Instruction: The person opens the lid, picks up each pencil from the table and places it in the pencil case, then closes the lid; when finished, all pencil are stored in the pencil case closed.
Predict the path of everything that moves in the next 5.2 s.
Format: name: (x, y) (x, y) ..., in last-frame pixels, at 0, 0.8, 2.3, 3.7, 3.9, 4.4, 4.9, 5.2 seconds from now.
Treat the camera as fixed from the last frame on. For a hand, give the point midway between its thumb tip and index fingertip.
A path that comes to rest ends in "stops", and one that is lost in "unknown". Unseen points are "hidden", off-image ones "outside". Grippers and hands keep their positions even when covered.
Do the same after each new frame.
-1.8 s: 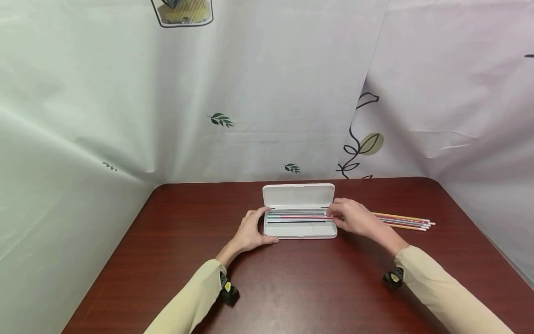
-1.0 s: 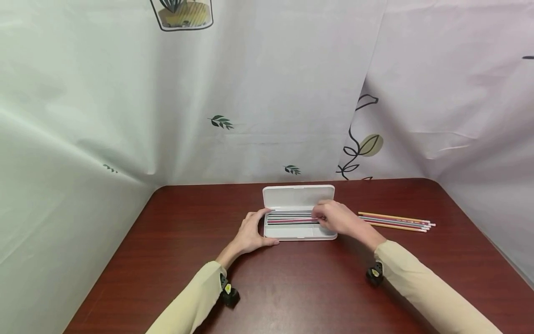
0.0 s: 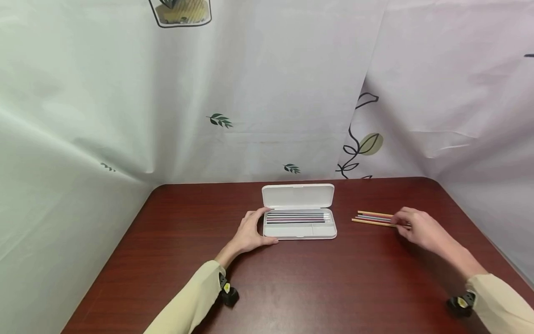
yellow pencil: (387, 225) (387, 225) (386, 225) (332, 218) (325, 218) (304, 219) (298, 220) (298, 221)
right hand: (395, 228) (411, 233) (409, 232) (352, 221) (345, 220) (325, 220) (315, 221) (317, 219)

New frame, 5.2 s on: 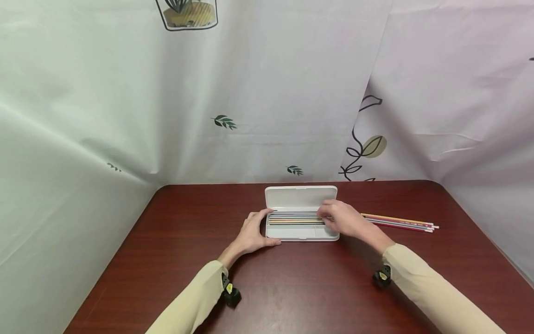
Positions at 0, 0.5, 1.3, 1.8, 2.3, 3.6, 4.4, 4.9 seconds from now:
red pencil: (395, 225) (395, 225) (395, 225) (397, 225) (397, 226) (357, 219) (313, 219) (304, 221)
right hand: (320, 221) (378, 223) (418, 233) (416, 234) (417, 234) (376, 225) (340, 223) (324, 225)

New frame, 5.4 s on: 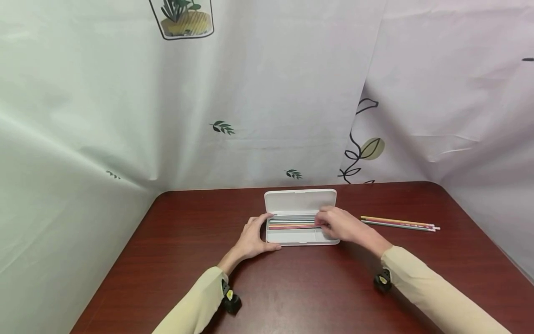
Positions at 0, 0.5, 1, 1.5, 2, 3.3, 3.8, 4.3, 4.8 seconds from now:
teal pencil: (398, 226) (398, 226) (398, 226) (398, 226) (396, 225) (386, 225) (364, 223) (342, 221) (317, 220)
right hand: (318, 229) (337, 223) (391, 228) (414, 231) (417, 233) (406, 232) (384, 230) (362, 227) (341, 225)

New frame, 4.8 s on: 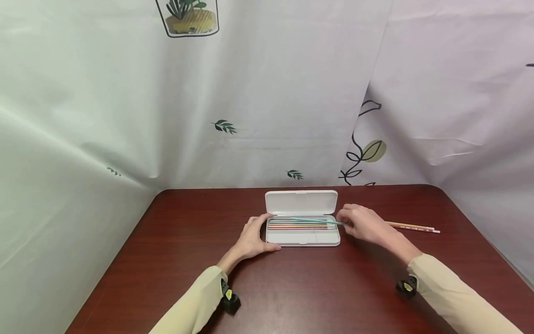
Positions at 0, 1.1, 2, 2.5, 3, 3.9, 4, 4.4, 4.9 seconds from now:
teal pencil: (318, 221) (301, 222) stops
right hand: (342, 226) (316, 224) (362, 221) (415, 230) (429, 234) (426, 234) stops

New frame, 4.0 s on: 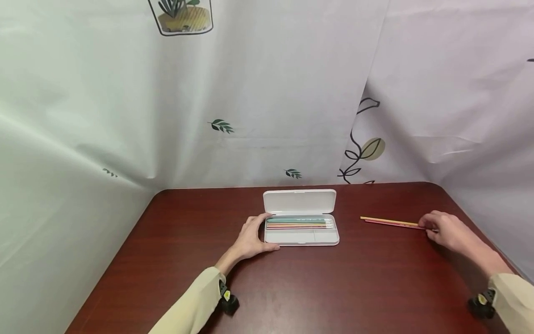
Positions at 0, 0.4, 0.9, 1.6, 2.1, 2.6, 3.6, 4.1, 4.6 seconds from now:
red and white striped pencil: (400, 226) (401, 226) (401, 226) (372, 222) (341, 223) (306, 220) (299, 222) stops
right hand: (425, 232) (424, 233) (423, 234) (396, 229) (363, 228) (332, 226) (330, 220) (397, 221) (426, 227)

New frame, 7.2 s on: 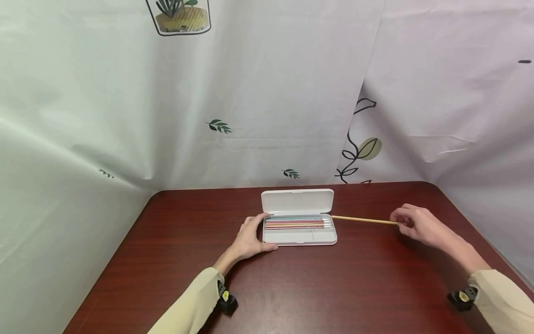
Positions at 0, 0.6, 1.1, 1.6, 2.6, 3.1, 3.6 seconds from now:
yellow pencil: (368, 221) (338, 220) (313, 221) (300, 222) stops
right hand: (396, 227) (362, 224) (339, 224) (326, 225) (338, 206) (336, 191) (327, 190)

